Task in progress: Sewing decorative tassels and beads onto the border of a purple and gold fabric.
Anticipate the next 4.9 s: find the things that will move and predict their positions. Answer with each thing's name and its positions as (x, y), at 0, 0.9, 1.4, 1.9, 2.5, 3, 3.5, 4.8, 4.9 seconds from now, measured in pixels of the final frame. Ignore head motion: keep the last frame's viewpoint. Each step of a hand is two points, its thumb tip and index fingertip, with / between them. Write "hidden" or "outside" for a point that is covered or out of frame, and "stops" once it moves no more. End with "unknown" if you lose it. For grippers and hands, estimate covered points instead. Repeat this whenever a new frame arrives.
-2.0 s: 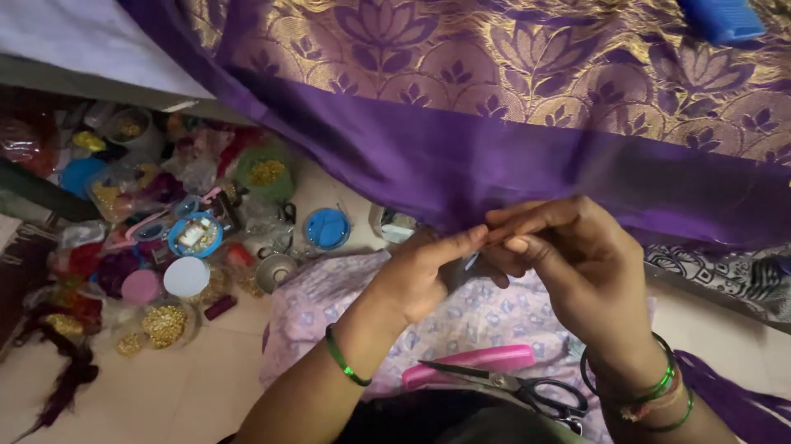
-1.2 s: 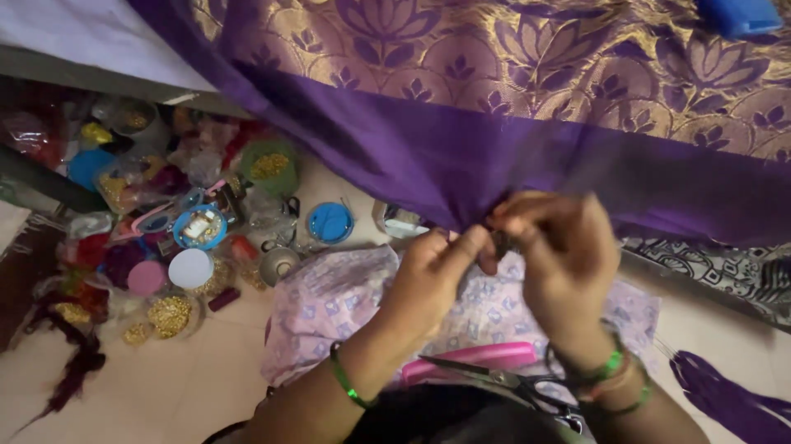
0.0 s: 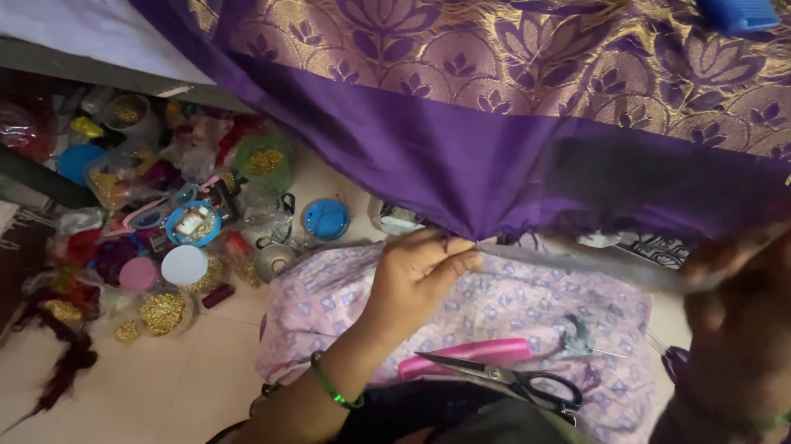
pink comb: (465, 355) (465, 355) (465, 355) (465, 355) (465, 355) (465, 355) (465, 355) (564, 227) (555, 244)
grey thread tassel: (581, 261) (450, 257) (474, 266) (476, 257) (461, 248) (462, 222) (477, 227) (460, 234) (459, 240)
left hand: (480, 260)/(482, 238) (441, 240)/(432, 223) (467, 201)/(466, 197) (456, 204)/(458, 187) (462, 221)/(467, 218) (457, 218)/(467, 216) (475, 184)/(475, 193) (481, 183)/(490, 189) (478, 183)/(483, 188)
right hand: outside/(783, 222) (466, 216)/(455, 229) (492, 248)/(461, 271) (487, 266)/(474, 289) (455, 264)/(445, 273) (495, 194)/(461, 195) (479, 216)/(469, 221) (534, 238)/(510, 211) (524, 254)/(498, 229)

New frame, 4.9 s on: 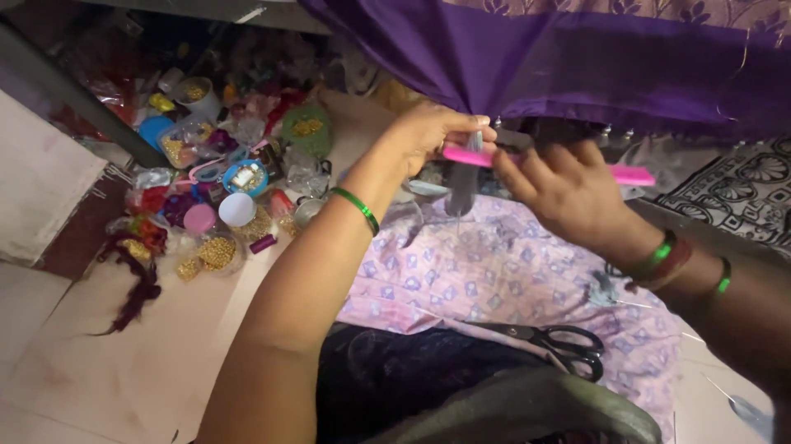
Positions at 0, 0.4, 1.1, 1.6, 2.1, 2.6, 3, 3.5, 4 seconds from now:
pink comb: (549, 165) (545, 171) (555, 126) (541, 168) (461, 303) stops
grey thread tassel: (463, 179) (466, 170) (463, 164) (459, 168) (456, 164) (458, 167) (454, 173) (453, 177) (449, 189)
left hand: (482, 120)/(489, 129) (481, 120)/(485, 126) (478, 116)/(484, 130) (472, 119)/(478, 127) (462, 150)/(470, 154) (444, 144)/(452, 142) (470, 132)/(481, 140) (470, 137)/(481, 145) (470, 141)/(477, 147)
right hand: (521, 180)/(496, 152) (530, 183)/(501, 155) (531, 140)/(499, 119) (528, 178)/(487, 159) (481, 219)/(489, 216) (471, 155)/(470, 186) (472, 203)/(449, 204) (448, 227)/(437, 214) (455, 268)/(453, 283)

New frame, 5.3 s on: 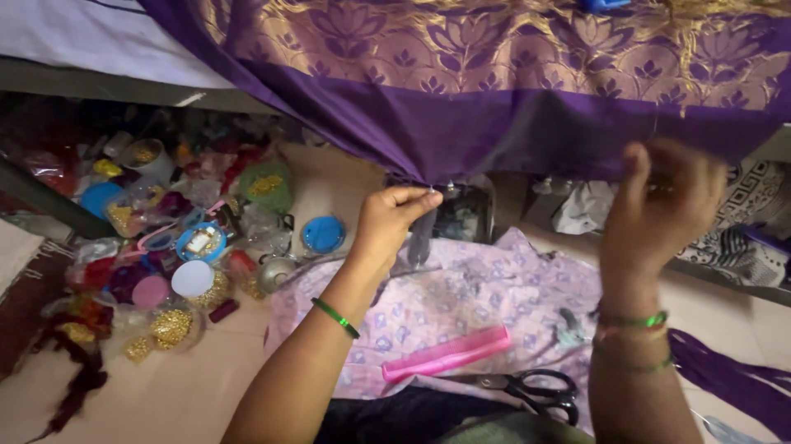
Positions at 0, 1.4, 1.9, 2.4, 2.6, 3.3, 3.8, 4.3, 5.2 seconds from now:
grey thread tassel: (421, 232) (424, 234) (412, 228) (414, 243) (419, 236) (413, 220) (389, 214) (431, 243) (411, 255)
thin gold thread: (655, 130) (435, 241) (520, 199) (419, 215) (433, 221) (443, 243) (430, 241) (447, 249) (413, 210)
left hand: (436, 198)/(437, 193) (422, 197)/(435, 203) (408, 193)/(419, 197) (423, 200)/(434, 199) (420, 195)/(433, 200) (412, 188)/(418, 187) (389, 173)/(398, 171) (433, 206)/(446, 207) (425, 217)/(429, 205)
right hand: (626, 144)/(646, 148) (445, 261)/(441, 257) (723, 218)/(719, 218) (418, 266)/(394, 210) (440, 268)/(424, 210) (429, 256)/(420, 251) (455, 268)/(447, 269) (452, 250)/(442, 255) (425, 208)/(400, 201)

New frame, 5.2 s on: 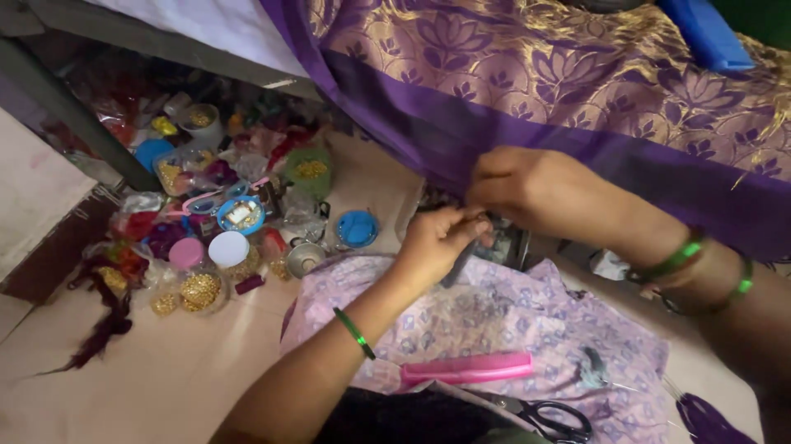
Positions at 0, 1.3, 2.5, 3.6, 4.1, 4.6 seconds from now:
grey thread tassel: (460, 259) (461, 236) (462, 244) (473, 246) (477, 243) (462, 236)
left hand: (482, 225)/(487, 214) (470, 223)/(466, 220) (474, 222)/(473, 207) (480, 225)/(477, 214) (472, 207)/(470, 218) (460, 213)/(455, 204)
right hand: (495, 215)/(474, 203) (497, 219)/(477, 204) (498, 229)/(493, 218) (498, 212)/(494, 213) (491, 215)/(484, 215) (490, 212)/(486, 215)

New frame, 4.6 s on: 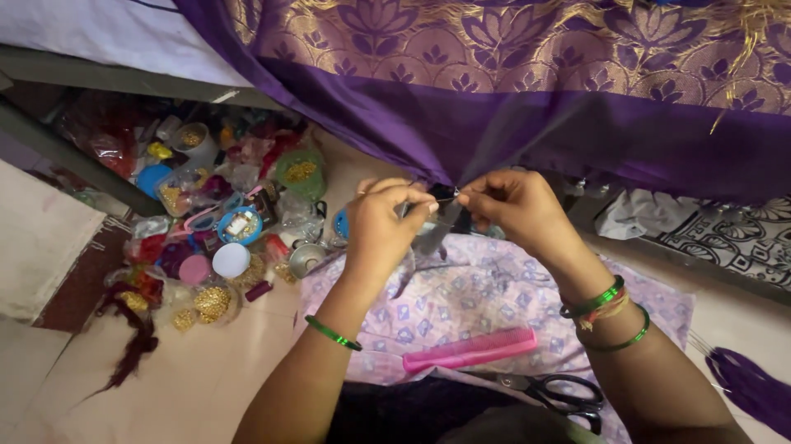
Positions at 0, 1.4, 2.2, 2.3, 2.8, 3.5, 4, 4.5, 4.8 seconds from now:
grey thread tassel: (439, 229) (450, 222) (456, 247) (459, 252) (455, 236) (469, 236) (450, 235) (442, 243) (442, 237)
thin gold thread: (447, 200) (454, 203) (445, 211) (446, 214) (463, 211) (483, 218) (457, 214) (462, 209) (460, 216)
left hand: (431, 207)/(425, 198) (455, 212)/(451, 207) (447, 218)/(446, 216) (452, 220)/(446, 225) (456, 232)/(453, 228) (455, 232)/(477, 209) (445, 216)/(436, 215) (453, 217)/(449, 219) (456, 222)/(450, 213)
right hand: (463, 200)/(461, 203) (462, 198)/(469, 192) (465, 223)/(445, 207) (467, 227)/(449, 209) (481, 203)/(479, 198) (480, 233)/(481, 226) (488, 220)/(471, 209) (484, 223)/(478, 211) (472, 214)/(469, 203)

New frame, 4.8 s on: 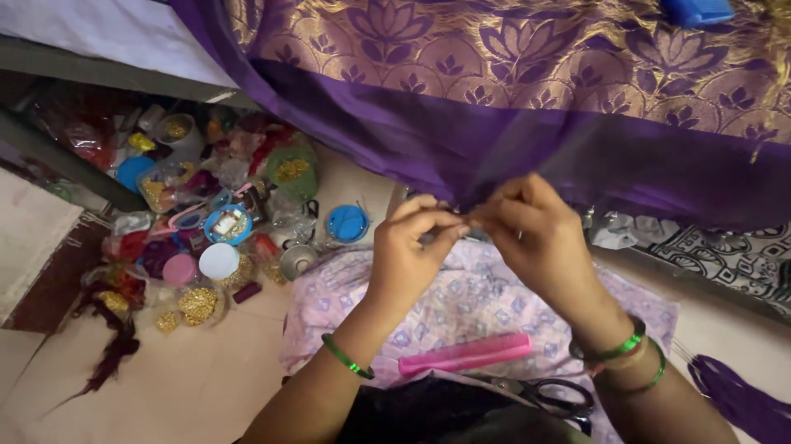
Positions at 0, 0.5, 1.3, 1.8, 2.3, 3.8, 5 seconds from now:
black-handled scissors: (524, 387) (524, 387) (524, 387) (524, 387) (524, 387) (644, 392) (607, 284)
grey thread tassel: (447, 244) (429, 290) (442, 267) (454, 248) (438, 243) (453, 253) (457, 228)
thin gold thread: (468, 223) (441, 199) (472, 228) (466, 225) (452, 225) hidden hidden
left hand: (463, 229)/(457, 219) (445, 215)/(440, 200) (463, 235)/(456, 228) (443, 224)/(432, 225) (431, 213)/(424, 216) (457, 220)/(454, 218) (467, 201)/(472, 199)
right hand: (482, 222)/(479, 211) (449, 197)/(446, 185) (556, 197)/(571, 192) (490, 230)/(494, 229) (477, 233)/(483, 234) outside/(676, 441) (614, 344)/(639, 318)

